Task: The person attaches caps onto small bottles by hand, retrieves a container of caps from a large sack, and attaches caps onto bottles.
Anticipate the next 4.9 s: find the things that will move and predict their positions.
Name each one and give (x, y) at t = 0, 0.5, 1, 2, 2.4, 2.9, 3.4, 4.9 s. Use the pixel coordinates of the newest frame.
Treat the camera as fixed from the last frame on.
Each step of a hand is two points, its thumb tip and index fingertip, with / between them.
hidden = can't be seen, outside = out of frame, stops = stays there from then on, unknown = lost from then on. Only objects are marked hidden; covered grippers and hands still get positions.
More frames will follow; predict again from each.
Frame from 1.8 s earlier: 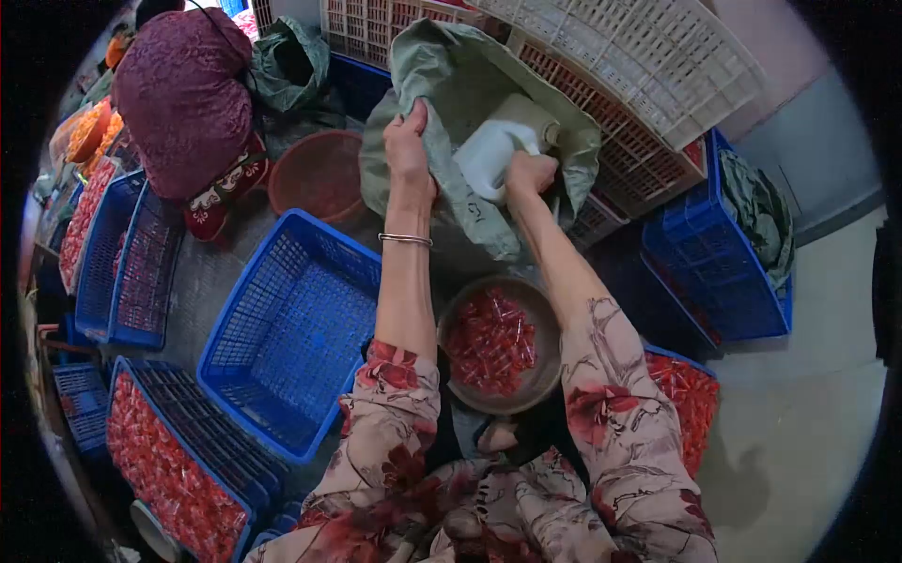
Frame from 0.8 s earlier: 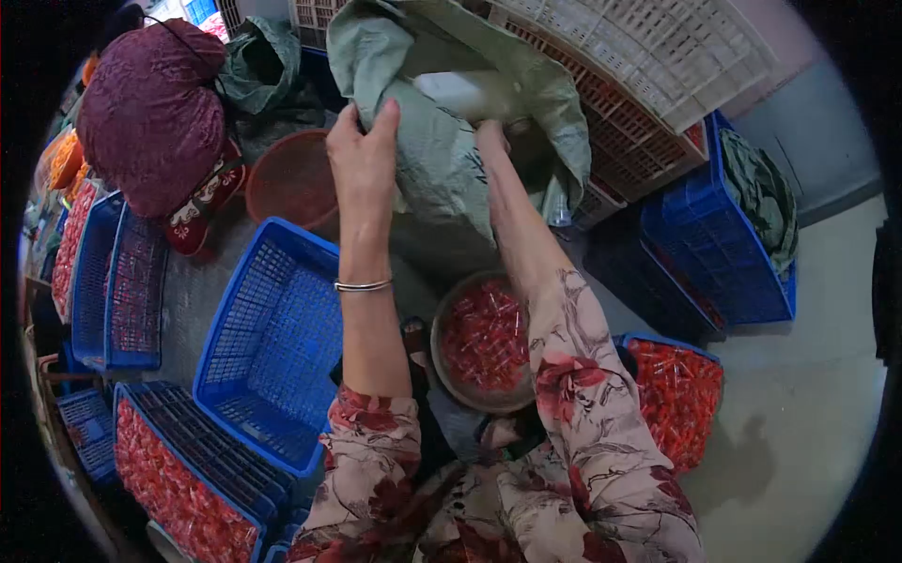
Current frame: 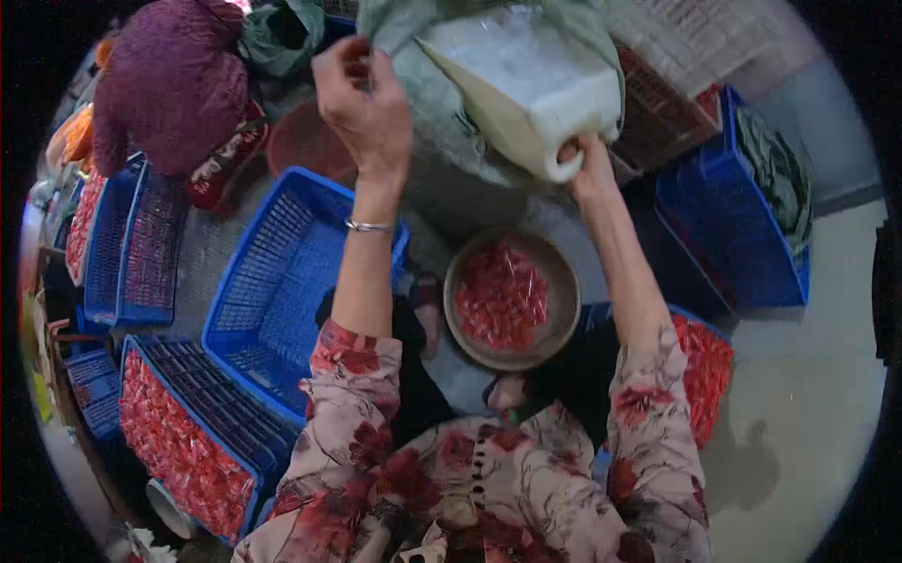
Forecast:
white cut-open plastic jug: (524, 84) (519, 101) (617, 304) (670, 403) (665, 390) (665, 390) (665, 390) (669, 368)
left hand: (377, 48)/(363, 43) (417, 41)/(411, 35) (620, 305)/(582, 268) (698, 357)/(692, 344) (594, 289)/(592, 272) (515, 259)/(519, 252) (561, 243)/(558, 230) (696, 334)/(692, 329)
right hand: (575, 118)/(564, 112) (565, 157)/(564, 151) (630, 371)/(628, 368) (691, 436)/(682, 430) (700, 451)/(710, 449) (538, 276)/(539, 271) (555, 271)/(558, 269) (672, 419)/(656, 409)

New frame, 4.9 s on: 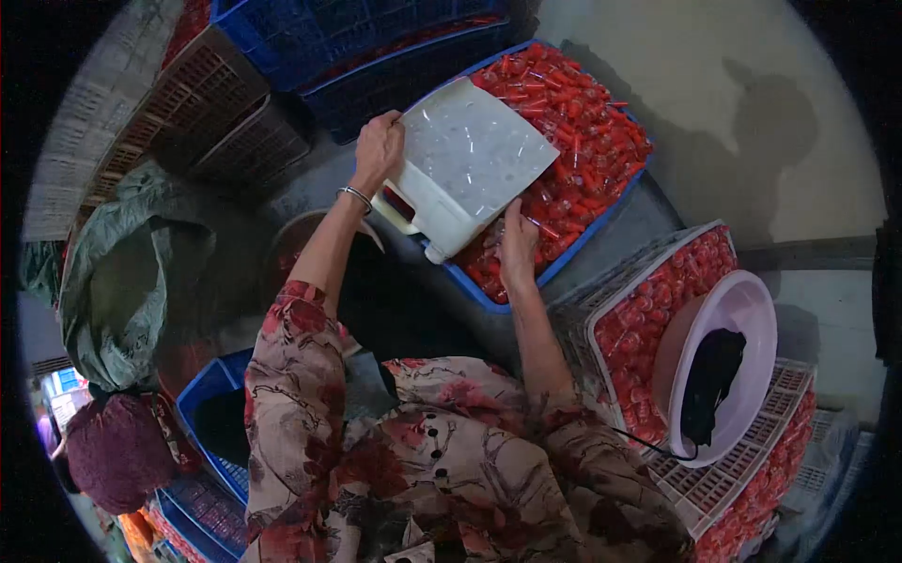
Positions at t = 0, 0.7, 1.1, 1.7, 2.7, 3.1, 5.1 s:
small red bottle: hidden (581, 141) (417, 210) (314, 340) (315, 338) hidden hidden
clear plastic cap: hidden (417, 179) (466, 241) (356, 299) (318, 336) hidden hidden
left hand: (398, 123)/(402, 121) (437, 174)/(436, 166) (426, 218)/(431, 206) (322, 352)/(337, 342) (322, 337)/(316, 326) (355, 383)/(355, 374) (424, 294)/(417, 285)
right hand: (518, 201)/(494, 213) (562, 154)/(568, 148) (452, 251)/(454, 206) (362, 315)/(324, 274) (310, 336)/(315, 322) (344, 380)/(332, 370) (290, 327)/(283, 297)

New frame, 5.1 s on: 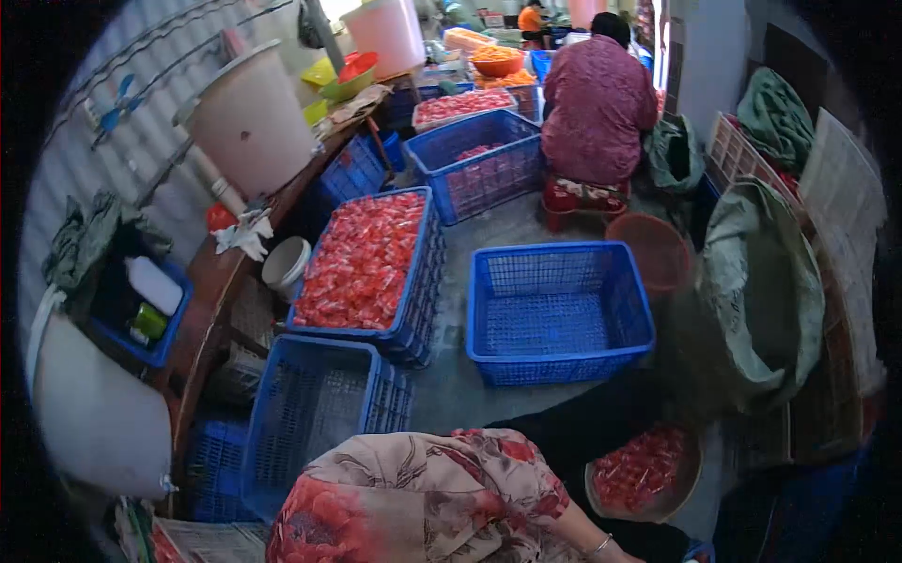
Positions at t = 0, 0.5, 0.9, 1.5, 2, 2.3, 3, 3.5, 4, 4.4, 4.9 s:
small red bottle: hidden hidden hidden hidden hidden hidden outside outside outside outside (650, 530)
clear plastic cap: hidden hidden hidden hidden hidden hidden outside outside outside outside (650, 537)
left hand: outside (618, 522)/(621, 516) (618, 528)/(618, 523) (652, 476)/(669, 474) outside outside outside outside (627, 559)/(637, 560) outside (651, 514)/(667, 514)
right hand: (676, 518)/(692, 512) (660, 445)/(667, 441) (671, 442)/(670, 442) (648, 543)/(659, 540) outside outside outside outside outside outside outside

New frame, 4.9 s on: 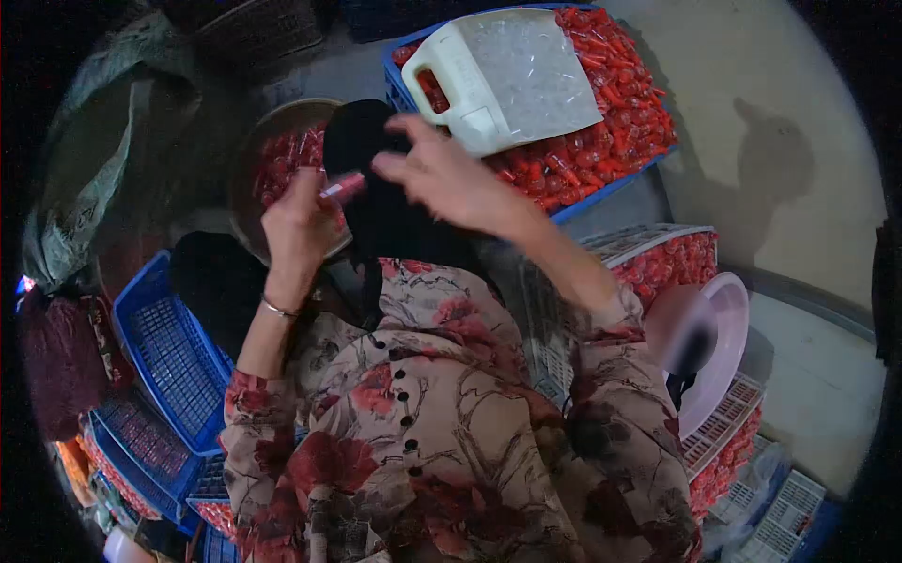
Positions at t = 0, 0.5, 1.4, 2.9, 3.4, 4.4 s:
small red bottle: hidden hidden hidden hidden (470, 149) (320, 180)
clear plastic cap: hidden hidden hidden hidden (499, 112) (332, 174)
left hand: (316, 202)/(307, 181) (499, 213)/(511, 197) (431, 226)/(435, 205) (511, 209)/(516, 191) (485, 176)/(479, 147) (301, 192)/(281, 150)
right hand: (402, 139)/(412, 126) (555, 42)/(565, 32) (440, 201)/(424, 166) (577, 81)/(580, 58) (515, 107)/(508, 73) (399, 162)/(402, 125)

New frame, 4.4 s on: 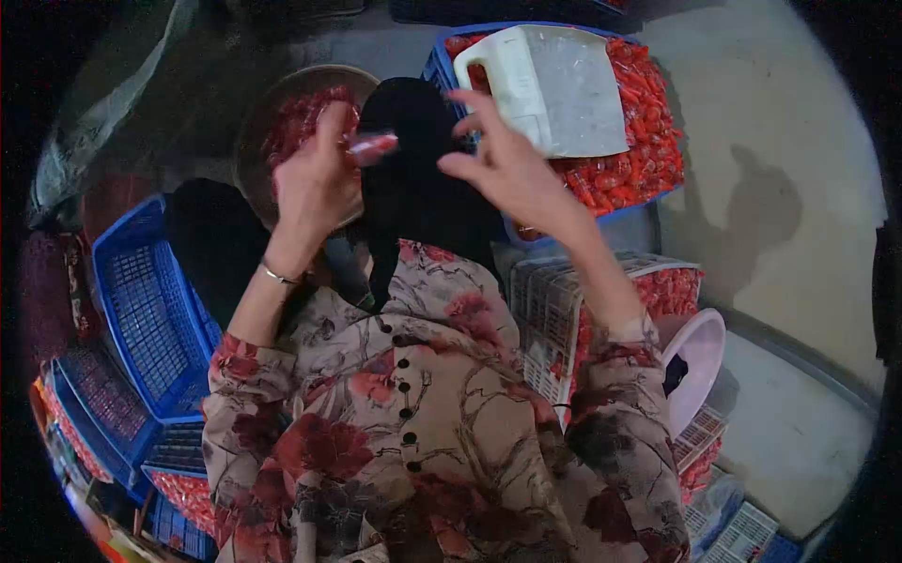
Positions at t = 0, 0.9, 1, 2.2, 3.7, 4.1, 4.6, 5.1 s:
small red bottle: hidden hidden hidden hidden (632, 129) (439, 166) (381, 197) (378, 237)
clear plastic cap: hidden hidden hidden hidden (551, 98) (424, 166) (375, 200) (369, 236)
left hand: (340, 154)/(335, 105) (553, 207)/(547, 198) (543, 196)/(536, 185) (320, 139)/(323, 98) (552, 106)/(555, 100) (417, 159)/(430, 164) (372, 206)/(370, 184) (360, 215)/(381, 225)
right hand: (462, 148)/(471, 112) (627, 137)/(623, 116) (606, 145)/(607, 118) (573, 196)/(588, 179) (643, 150)/(649, 132) (450, 182)/(449, 145) (409, 176)/(404, 188) (381, 247)/(380, 209)

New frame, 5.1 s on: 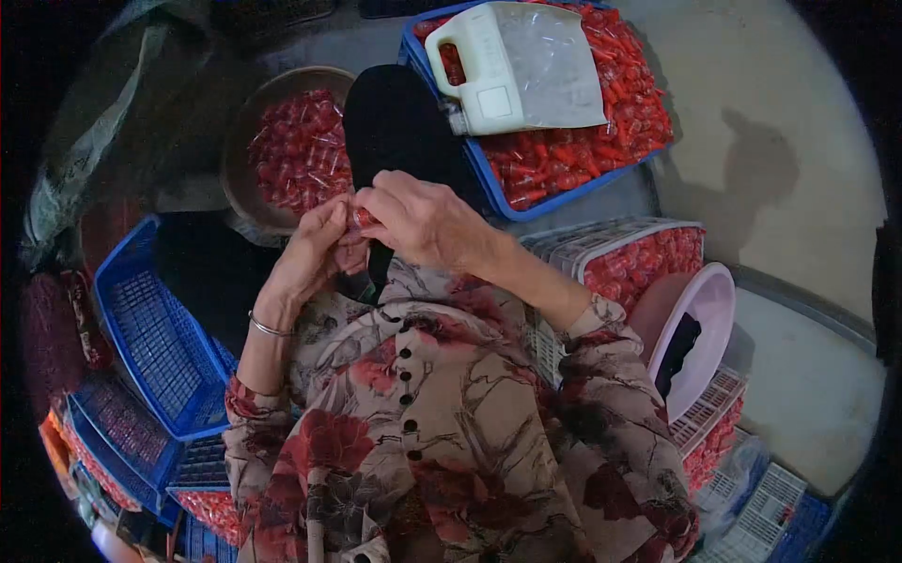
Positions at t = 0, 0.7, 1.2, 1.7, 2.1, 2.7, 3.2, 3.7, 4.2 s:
small red bottle: hidden hidden (634, 148) (504, 107) (411, 155) (416, 172) (371, 194) (356, 185) hidden
clear plastic cap: hidden hidden hidden (485, 102) (451, 129) (402, 174) (357, 195) (338, 186) hidden
left hand: (343, 198)/(366, 206) (490, 78)/(503, 56) (592, 94)/(597, 85) (478, 94)/(480, 96) (394, 186)/(426, 154) (390, 160)/(399, 181) (358, 206)/(360, 174) (347, 190)/(348, 171) (546, 97)/(551, 72)
right hand: (367, 226)/(361, 188) (584, 160)/(589, 139) (653, 156)/(652, 143) (505, 117)/(507, 87) (434, 139)/(414, 175) (425, 182)/(422, 146) (387, 176)/(392, 213) (365, 215)/(367, 163) (566, 181)/(580, 156)

